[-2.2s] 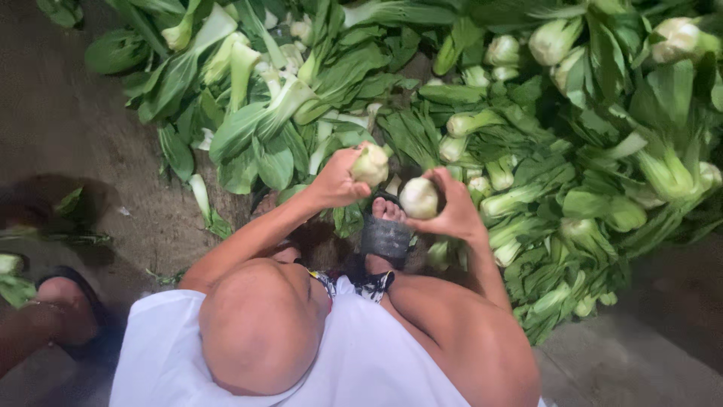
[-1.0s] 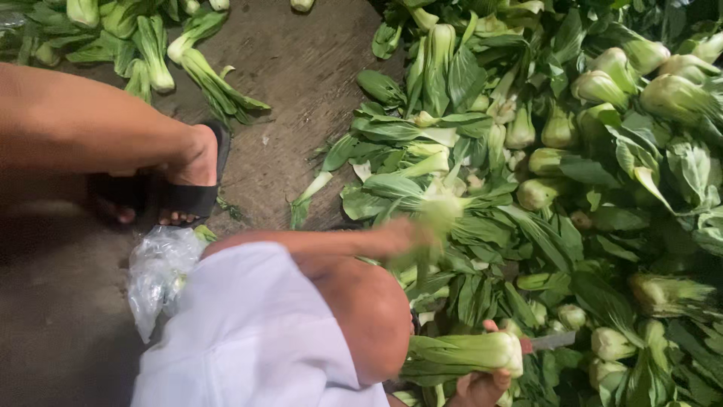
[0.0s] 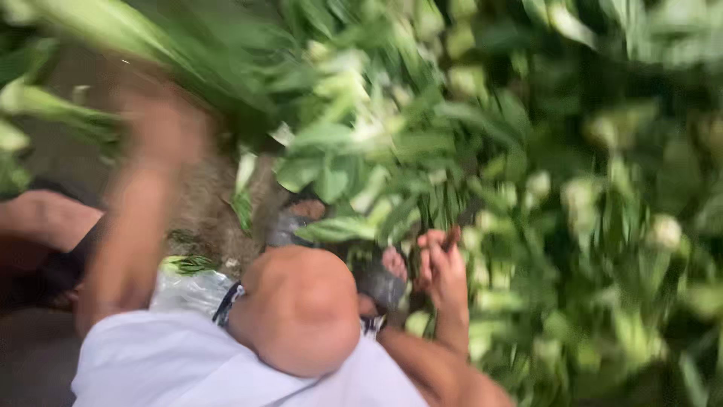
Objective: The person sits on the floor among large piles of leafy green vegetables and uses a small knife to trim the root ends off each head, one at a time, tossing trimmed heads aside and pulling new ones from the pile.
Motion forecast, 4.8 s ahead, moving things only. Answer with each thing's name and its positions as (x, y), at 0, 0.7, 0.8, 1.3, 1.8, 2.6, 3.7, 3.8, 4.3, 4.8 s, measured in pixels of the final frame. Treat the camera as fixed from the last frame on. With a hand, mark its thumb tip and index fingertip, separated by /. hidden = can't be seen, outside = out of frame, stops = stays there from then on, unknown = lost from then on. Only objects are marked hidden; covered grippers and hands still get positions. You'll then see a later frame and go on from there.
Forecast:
small knife: (454, 234) (443, 246) (443, 247) (452, 247) (412, 241) hidden (495, 273) (536, 267) (544, 278) (431, 248)
bok choy head: hidden (401, 151) (399, 152) (389, 184) (397, 217) (395, 240) (470, 266) (461, 269) (469, 275) (427, 262)
bok choy head: hidden hidden hidden (414, 130) (414, 130) (414, 130) (414, 130) (414, 130) (424, 168) (417, 221)
left hand: (201, 80)/(194, 74) (367, 176)/(373, 153) (363, 166)/(369, 144) (389, 203)/(393, 165) (404, 246)/(408, 215) (399, 268)/(405, 246) (398, 212)/(392, 181) (399, 179)/(393, 150) (384, 180)/(389, 150) (417, 240)/(424, 212)
right hand: (435, 244)/(429, 238) (419, 263)/(418, 254) (418, 263)/(416, 255) (430, 263)/(423, 259) (427, 247)/(426, 251) (451, 252)/(436, 260) (455, 266)/(474, 258) (474, 271)/(488, 262) (479, 286)/(494, 269) (419, 264)/(441, 257)

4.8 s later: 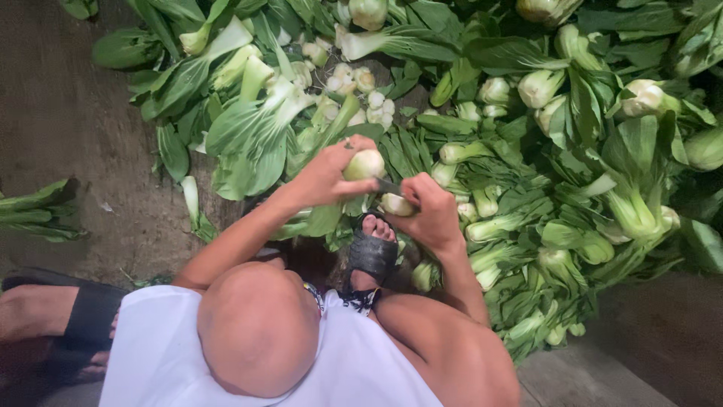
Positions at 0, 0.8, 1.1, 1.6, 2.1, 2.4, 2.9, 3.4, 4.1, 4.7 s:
small knife: (394, 189) (402, 178) (423, 121) (412, 201) (422, 183) (429, 172) (390, 227) (375, 228) (398, 211) hidden
bok choy head: (394, 205) (422, 180) (383, 184) (18, 205) hidden hidden hidden hidden hidden hidden
bok choy head: (359, 168) (368, 174) (369, 155) (17, 135) hidden hidden hidden hidden hidden hidden
bok choy head: (462, 151) (462, 151) (462, 151) (462, 151) (462, 151) (427, 172) (362, 210) (354, 208) (352, 216) (387, 222)
left hand: (374, 186)/(372, 154) (383, 198)/(389, 167) (381, 162)/(391, 126) (30, 181)/(72, 164) (230, 149)/(255, 152) (307, 177)/(318, 174) (376, 237)/(378, 212) (364, 233)/(359, 214) (362, 239)/(359, 212) (337, 192)/(331, 171)
right hand: (389, 210)/(406, 195) (405, 187)/(425, 171) (403, 147)/(404, 138) (404, 211)/(401, 201) (423, 205)/(422, 186) (437, 186)/(443, 169) (370, 234)/(380, 212) (376, 239)/(390, 232) (396, 218)/(405, 217) (378, 236)/(393, 215)

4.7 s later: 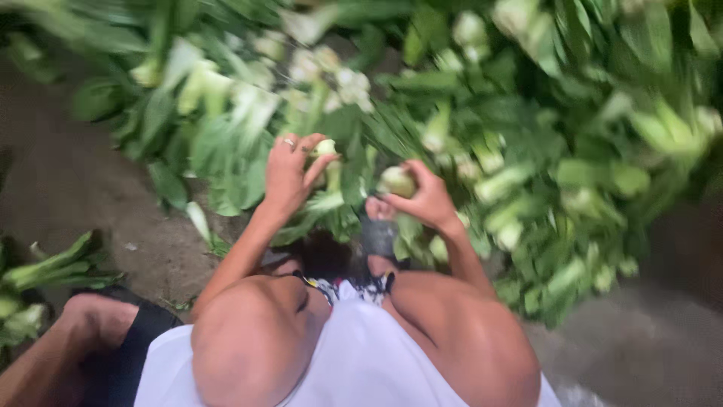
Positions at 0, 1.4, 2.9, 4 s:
small knife: hidden (427, 99) (390, 151) (390, 85)
bok choy head: (395, 181) (418, 151) hidden (397, 162)
bok choy head: (328, 154) (350, 129) (350, 162) (341, 121)
left hand: (334, 162)/(323, 142) (359, 157)/(349, 108) (365, 199)/(352, 158) (355, 126)/(357, 92)
right hand: (388, 197)/(400, 173) (393, 151)/(396, 126) (387, 160)/(390, 140) (371, 139)/(364, 93)

